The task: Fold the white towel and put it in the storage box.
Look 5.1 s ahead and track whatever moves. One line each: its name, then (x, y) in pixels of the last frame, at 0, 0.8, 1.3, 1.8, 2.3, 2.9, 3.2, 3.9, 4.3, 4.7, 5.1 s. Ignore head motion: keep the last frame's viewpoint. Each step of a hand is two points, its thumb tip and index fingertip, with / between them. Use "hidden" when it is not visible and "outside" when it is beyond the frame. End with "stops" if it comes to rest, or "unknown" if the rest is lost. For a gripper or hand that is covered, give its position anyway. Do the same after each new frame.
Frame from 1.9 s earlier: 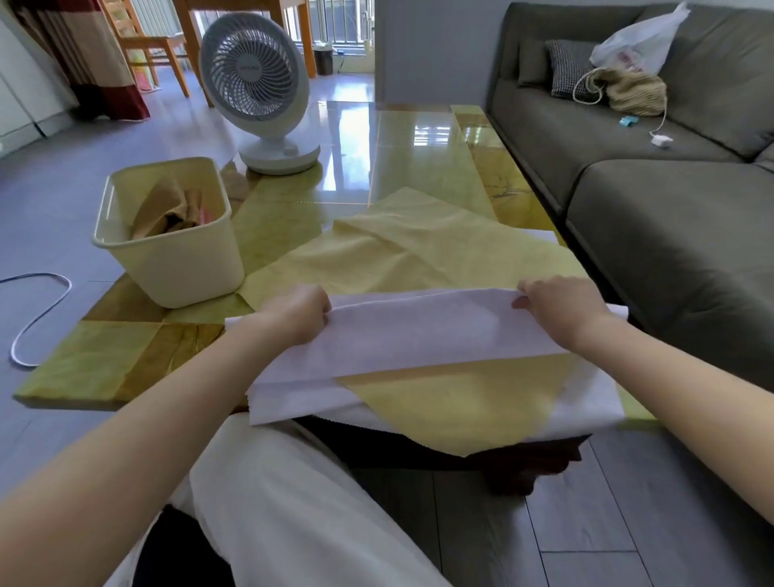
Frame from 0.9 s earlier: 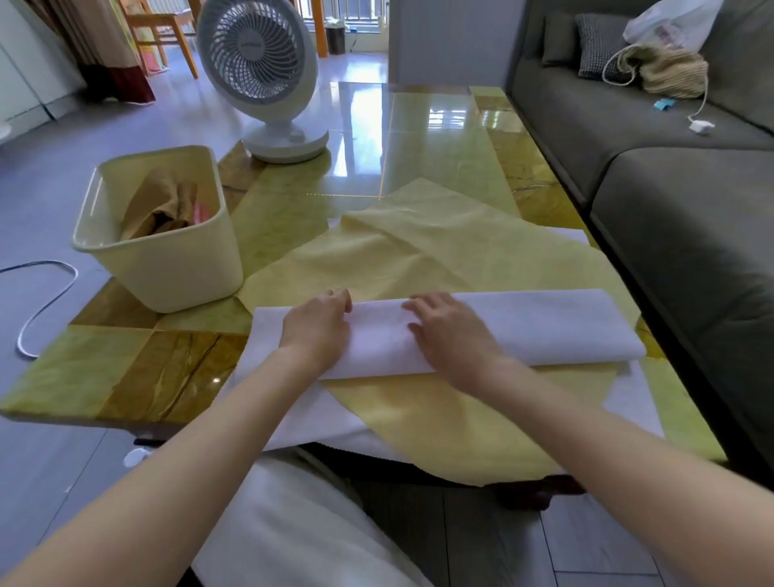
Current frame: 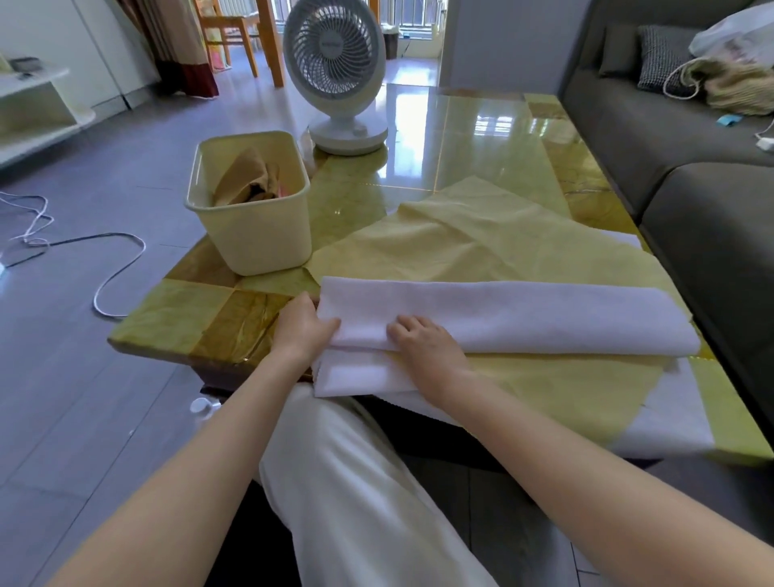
white towel: (498, 317) (556, 313) (554, 315) (431, 316) (404, 321) (398, 315) (360, 317) stops
left hand: (338, 317)/(320, 306) (459, 288)/(463, 286) (432, 299)/(427, 290) (294, 299)/(311, 274) (342, 307)/(356, 291) (445, 335)/(433, 305) (413, 275)/(409, 277) (361, 298)/(356, 324) (331, 291)/(335, 288) (284, 318)/(264, 311) (301, 289)/(284, 266)
right hand: (411, 350)/(392, 329) (485, 297)/(481, 318) (493, 335)/(507, 307) (351, 339)/(349, 327) (441, 323)/(444, 320) (498, 323)/(521, 332) (439, 292)/(456, 258) (444, 353)/(424, 334) (407, 355)/(385, 316) (358, 364)/(340, 336) (351, 355)/(343, 314)

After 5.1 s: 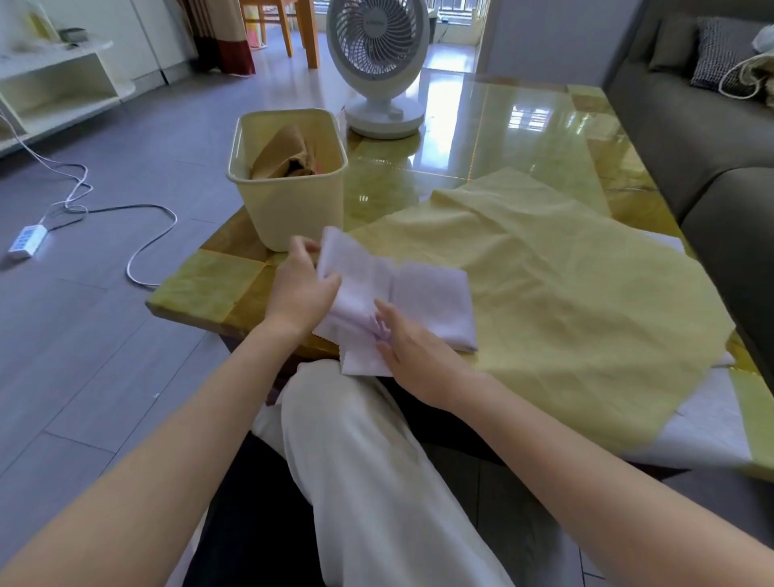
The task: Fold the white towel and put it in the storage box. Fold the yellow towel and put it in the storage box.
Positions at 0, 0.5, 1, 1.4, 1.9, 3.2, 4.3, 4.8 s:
white towel: (393, 297) (442, 302) (439, 304) (432, 292) (316, 86) (282, 151) stops
yellow towel: (547, 294) (547, 294) (547, 294) (547, 294) (547, 294) (547, 294) (531, 301) (535, 295)
left hand: (335, 268)/(319, 244) (437, 283)/(445, 274) (419, 311)/(412, 286) (414, 311)/(413, 285) (307, 204)/(311, 191) (262, 182)/(267, 166) (398, 274)/(411, 275) (422, 292)/(444, 290)
right hand: (380, 337)/(374, 295) (460, 294)/(467, 303) (474, 310)/(480, 319) (451, 290)/(462, 302) (347, 69)/(359, 91) (324, 164)/(318, 152) (430, 335)/(440, 314) (565, 358)/(547, 336)

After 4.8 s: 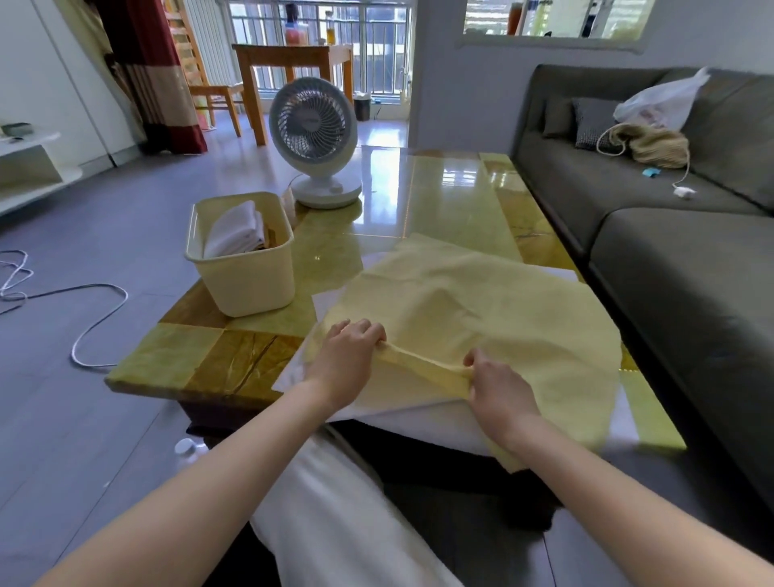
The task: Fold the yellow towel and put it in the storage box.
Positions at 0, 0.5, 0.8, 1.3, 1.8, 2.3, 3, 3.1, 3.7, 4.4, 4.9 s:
yellow towel: (472, 329) (468, 356) (477, 354) (487, 332) (471, 339) (484, 328) (433, 351) (435, 349) (432, 363) (433, 360) (426, 354)
left hand: (363, 337)/(381, 333) (423, 434)/(415, 444) (402, 342)/(402, 345) (410, 261)/(415, 270) (439, 273)/(440, 253) (366, 324)/(345, 311) (266, 376)/(270, 373) (266, 373)/(270, 366) (378, 311)/(382, 295) (372, 287)/(371, 289) (370, 284)/(369, 283)
right hand: (482, 376)/(468, 361) (593, 410)/(592, 418) (624, 344)/(611, 352) (592, 268)/(584, 266) (519, 290)/(519, 276) (451, 341)/(448, 334) (380, 392)/(375, 388) (374, 397)/(374, 391) (478, 320)/(479, 301) (478, 288)/(484, 285) (479, 283)/(480, 279)

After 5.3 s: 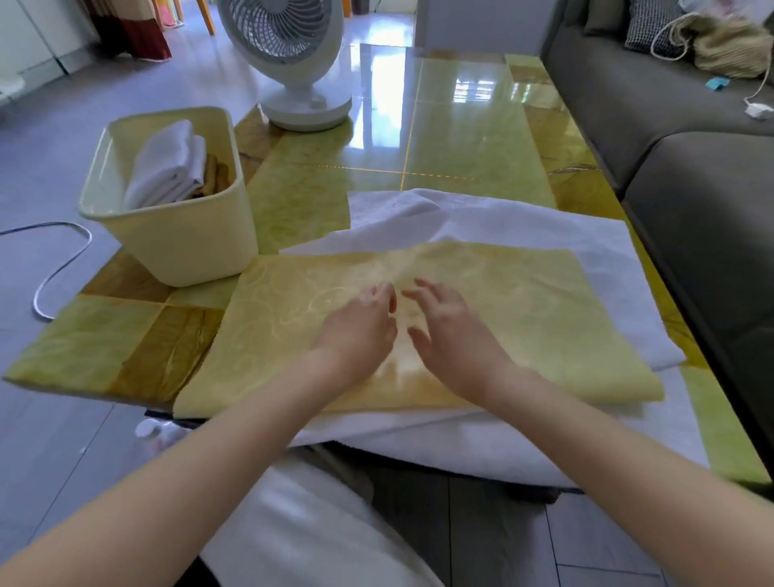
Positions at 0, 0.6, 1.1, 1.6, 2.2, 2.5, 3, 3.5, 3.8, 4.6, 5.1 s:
yellow towel: (421, 324) (419, 338) (433, 372) (429, 337) (429, 327) (425, 328) (436, 336) (440, 339) (439, 337) (477, 348) (486, 339)
left hand: (391, 313)/(390, 302) (383, 405)/(381, 380) (363, 386)/(346, 410) (355, 297)/(345, 314) (361, 283)/(359, 282) (344, 286)/(359, 274) (328, 340)/(329, 332) (248, 346)/(220, 329) (250, 346)/(208, 342) (355, 323)/(352, 321) (324, 349)/(320, 304)
right hand: (411, 327)/(403, 287) (463, 408)/(454, 371) (524, 382)/(528, 391) (504, 285)/(513, 283) (513, 290)/(508, 281) (492, 293)/(482, 270) (363, 376)/(366, 333) (327, 380)/(316, 343) (308, 383)/(301, 359) (351, 288)/(346, 314) (377, 314)/(367, 320)

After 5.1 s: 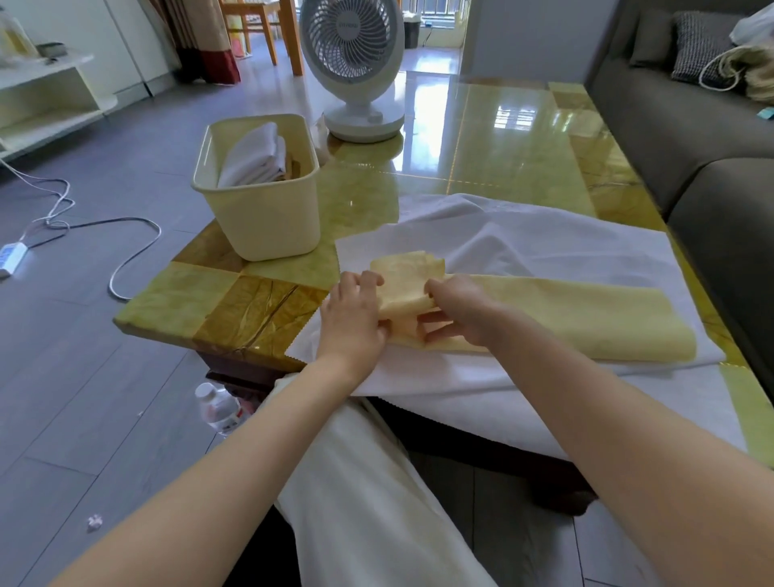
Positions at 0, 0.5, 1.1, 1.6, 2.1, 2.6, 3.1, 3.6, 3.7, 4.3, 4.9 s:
yellow towel: (526, 315) (528, 318) (528, 318) (449, 316) (436, 316) (423, 313) (421, 314) (375, 307) (380, 307) (385, 308) (386, 307)
left hand: (378, 316)/(377, 277) (381, 332)/(402, 305) (391, 298)/(388, 283) (303, 303)/(322, 277) (392, 293)/(408, 273) (488, 329)/(476, 301) (499, 333)/(480, 301) (442, 269)/(444, 294) (420, 280)/(423, 297) (401, 291)/(390, 291) (373, 270)/(364, 265)
right hand: (427, 288)/(416, 294) (456, 317)/(456, 334) (430, 333)/(430, 309) (364, 331)/(372, 312) (462, 312)/(467, 296) (541, 321)/(566, 298) (537, 313)/(574, 293) (455, 306)/(446, 260) (462, 315)/(443, 269) (478, 340)/(453, 316) (446, 341)/(408, 301)

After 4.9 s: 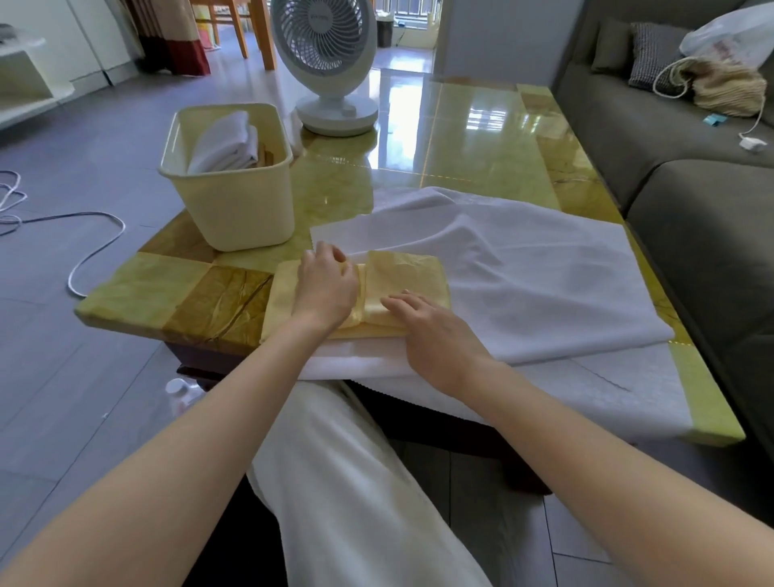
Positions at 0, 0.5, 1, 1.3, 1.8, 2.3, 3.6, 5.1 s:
yellow towel: (360, 294) (360, 298) (405, 294) (418, 293) (425, 287) (424, 277) (314, 129) (201, 108)
left hand: (347, 258)/(339, 254) (275, 282)/(270, 298) (397, 222)/(406, 236) (436, 273)/(429, 269) (385, 302)/(391, 287) (381, 300)/(392, 280) (273, 222)/(277, 209) (195, 156)/(192, 144)
right hand: (419, 325)/(382, 288) (352, 345)/(327, 326) (422, 221)/(413, 249) (444, 282)/(443, 290) (459, 284)/(456, 286) (456, 255)/(453, 265) (353, 89)/(348, 108) (278, 138)/(270, 143)

